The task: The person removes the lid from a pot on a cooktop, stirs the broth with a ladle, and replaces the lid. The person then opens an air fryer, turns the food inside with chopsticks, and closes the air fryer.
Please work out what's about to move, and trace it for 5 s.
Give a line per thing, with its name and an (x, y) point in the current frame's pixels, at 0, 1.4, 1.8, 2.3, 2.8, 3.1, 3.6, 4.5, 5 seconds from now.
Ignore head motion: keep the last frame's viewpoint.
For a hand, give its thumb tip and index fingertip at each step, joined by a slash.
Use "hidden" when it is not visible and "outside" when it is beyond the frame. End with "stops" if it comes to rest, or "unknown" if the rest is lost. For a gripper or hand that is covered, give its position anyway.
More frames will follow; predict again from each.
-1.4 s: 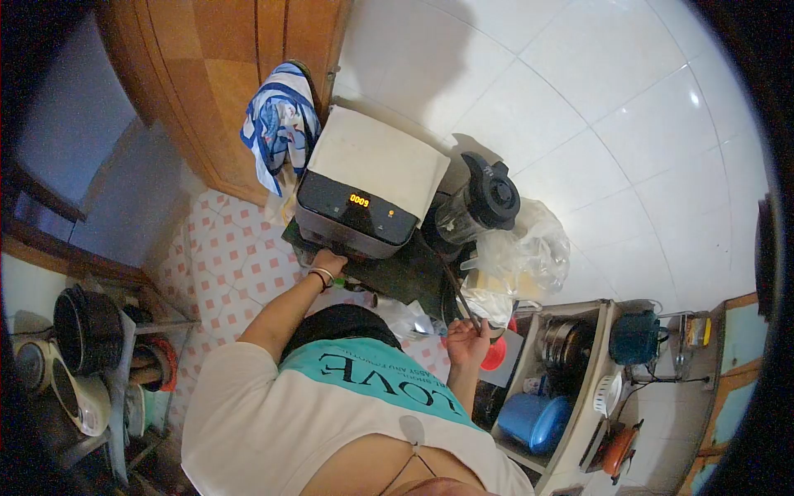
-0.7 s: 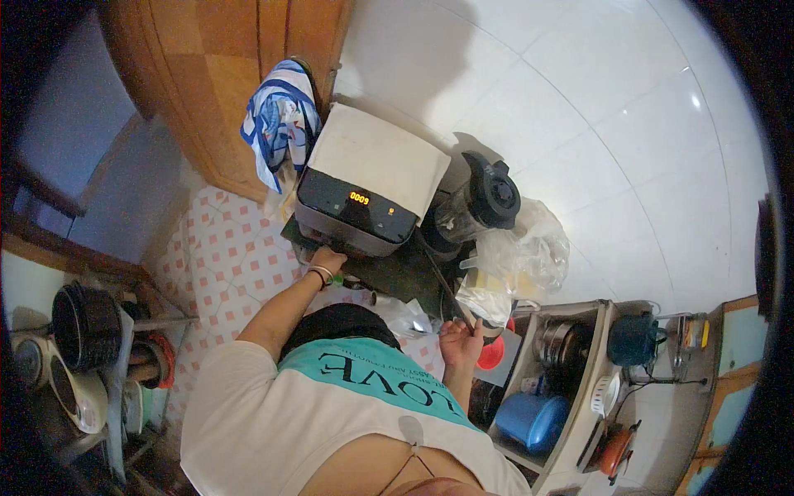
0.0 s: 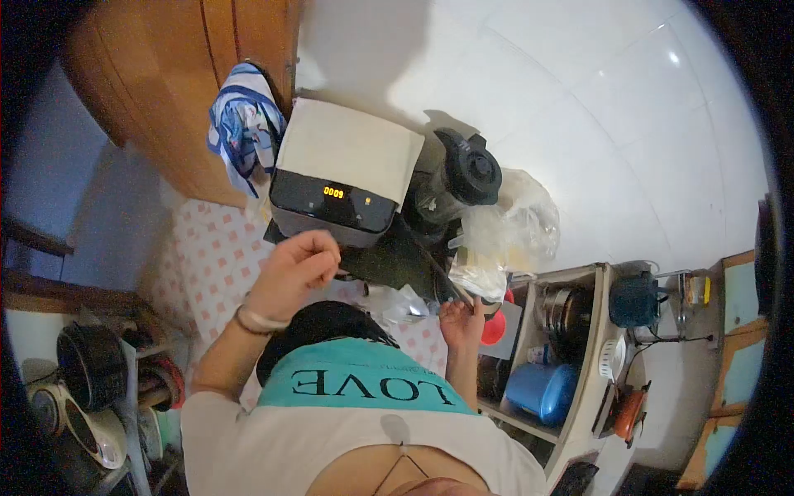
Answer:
dark chopsticks: (445, 279) (421, 254) (395, 269) (441, 315) (421, 352) hidden hidden (416, 351) hidden
left hand: (334, 256)/(332, 262) (301, 246)/(300, 252) (320, 247)/(318, 249) (276, 305)/(274, 304) (275, 322)/(268, 326) (284, 313)/(279, 313) (283, 322)/(275, 322) (279, 321)/(276, 318) (308, 260)/(308, 265)
right hand: (479, 298)/(468, 296) (457, 282)/(449, 283) (451, 285)/(439, 289) (456, 306)/(453, 311) (418, 353)/(426, 356) (421, 360)/(426, 359) (415, 363)/(419, 360) (415, 358)/(419, 358) (409, 359)/(413, 361)

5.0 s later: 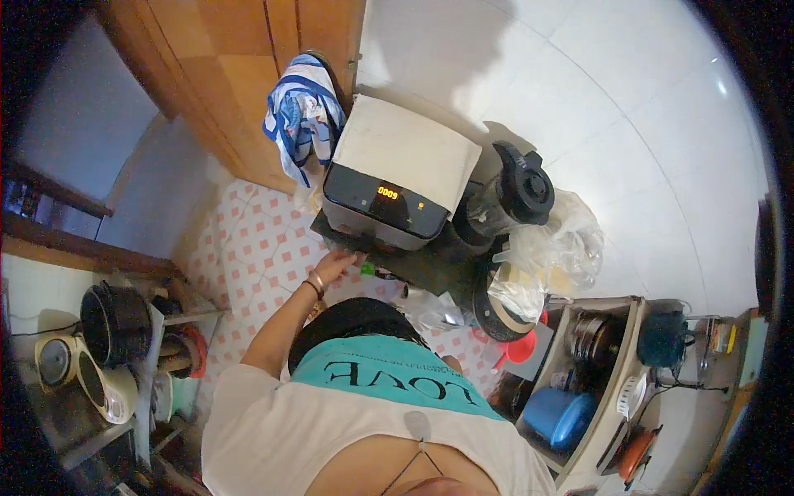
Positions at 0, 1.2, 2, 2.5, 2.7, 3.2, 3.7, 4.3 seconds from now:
left hand: (354, 255)/(353, 260) (360, 252)/(366, 245) (363, 254)/(362, 238) (361, 253)/(359, 239) (361, 253)/(358, 238) (363, 254)/(360, 241) (356, 252)/(357, 240) (373, 243)/(366, 237)

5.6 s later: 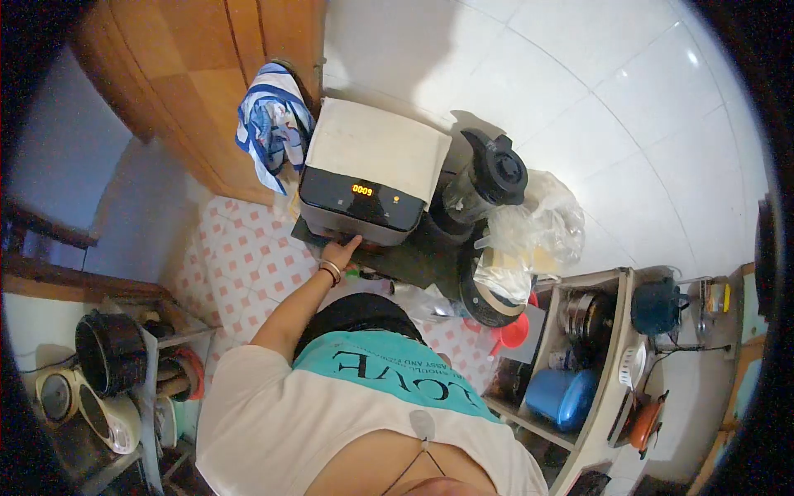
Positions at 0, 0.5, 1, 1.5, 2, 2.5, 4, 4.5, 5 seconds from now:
left hand: (360, 237)/(350, 246) (359, 246)/(349, 249) (358, 249)/(349, 258) (358, 247)/(340, 241) (352, 250)/(340, 239) (353, 250)/(340, 237) (309, 271)/(316, 286) (280, 141)/(246, 127) (281, 107)/(270, 113)

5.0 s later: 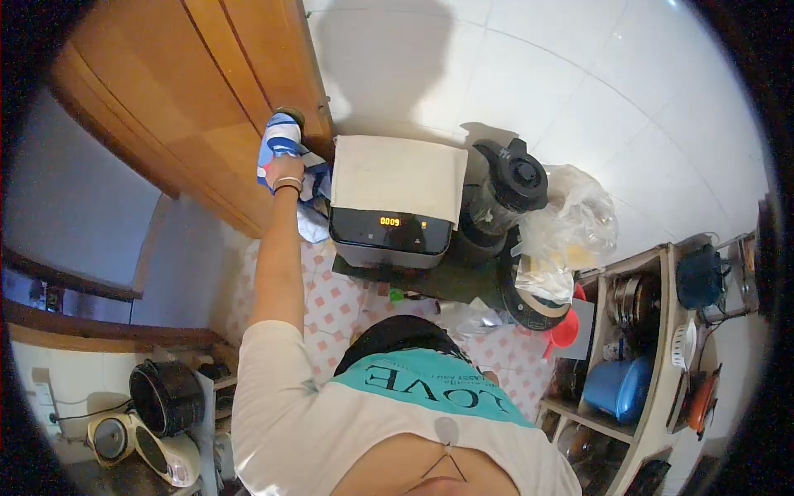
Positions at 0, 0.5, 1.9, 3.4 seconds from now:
dark chopsticks: (481, 355) (481, 358) (477, 359) (451, 461)
left hand: (296, 154)/(287, 161) (291, 160)/(278, 159) (350, 335)/(345, 333) (403, 341)/(399, 338)
right hand: (470, 378)/(477, 382) (478, 365)/(482, 368) (474, 366)/(480, 367) (445, 464)/(444, 465)

